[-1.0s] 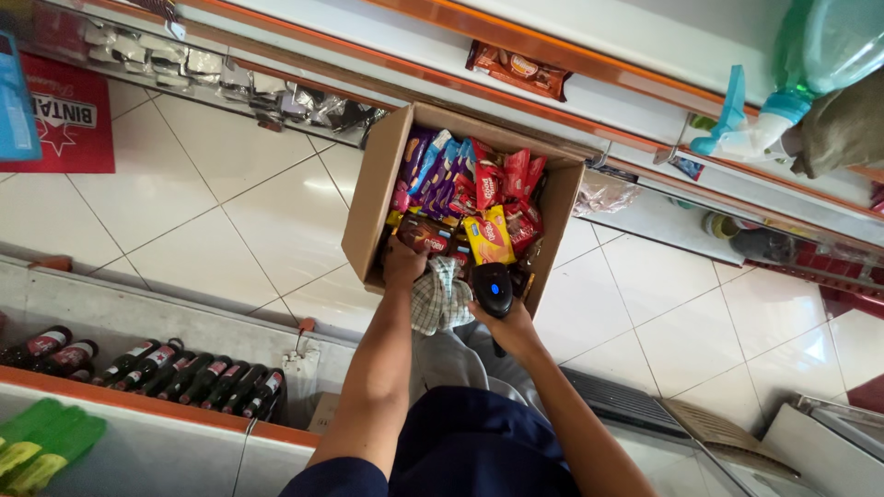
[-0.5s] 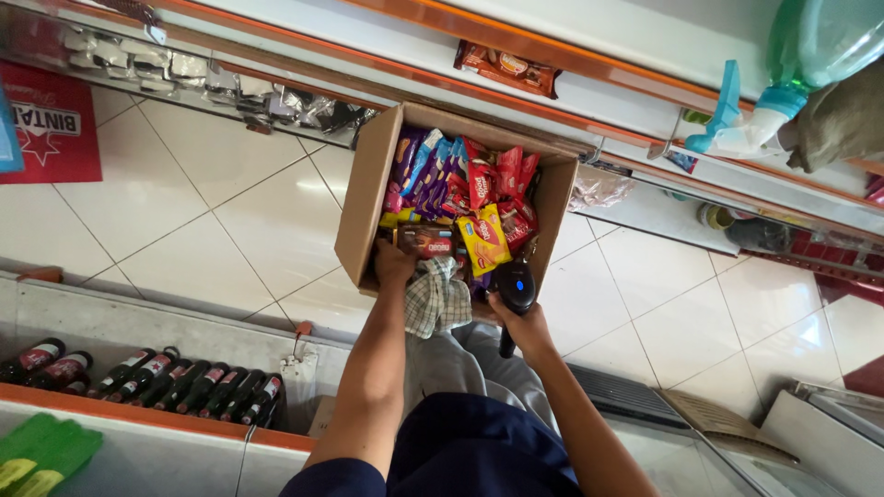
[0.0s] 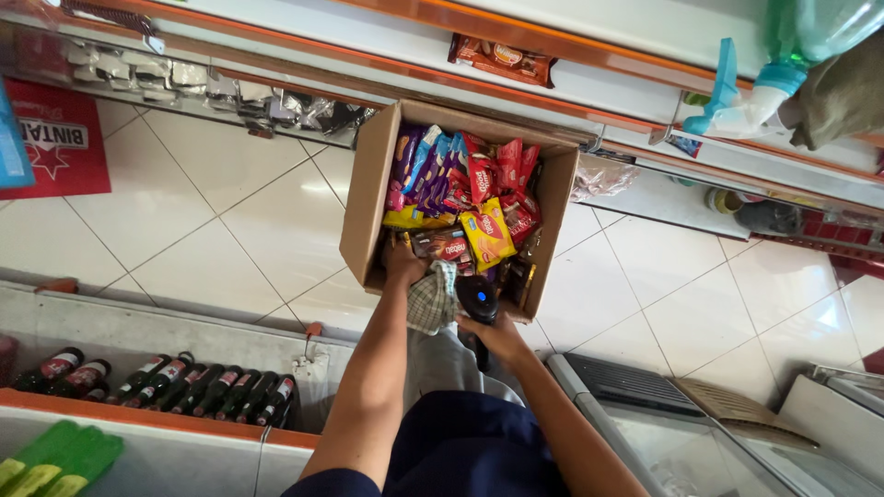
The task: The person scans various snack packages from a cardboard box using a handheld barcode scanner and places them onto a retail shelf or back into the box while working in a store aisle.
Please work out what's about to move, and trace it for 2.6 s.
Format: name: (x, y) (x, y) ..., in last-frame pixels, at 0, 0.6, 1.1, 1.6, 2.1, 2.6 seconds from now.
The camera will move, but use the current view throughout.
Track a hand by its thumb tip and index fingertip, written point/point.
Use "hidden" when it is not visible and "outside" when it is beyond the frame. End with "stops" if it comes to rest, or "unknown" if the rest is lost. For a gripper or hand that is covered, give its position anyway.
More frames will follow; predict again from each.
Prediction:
black handheld barcode scanner: (478, 302) (537, 302) (501, 305) (552, 320) (623, 310) (580, 242)
checkered cloth: (432, 298) (463, 303) (455, 309) (495, 308) (575, 276) (556, 194)
brown Nabati wafer pack: (439, 246) (438, 251) (443, 259) (444, 264) (455, 261) (471, 268)
left hand: (437, 257)/(417, 245) (431, 261)/(427, 252) (433, 269)/(417, 250) (431, 277)/(420, 255) (432, 249)/(433, 241) (451, 246)/(456, 247)
right hand: (458, 319)/(461, 315) (514, 310)/(516, 305) (470, 320)/(493, 318) (521, 323)/(527, 318) (597, 296)/(606, 297) (563, 229)/(561, 231)

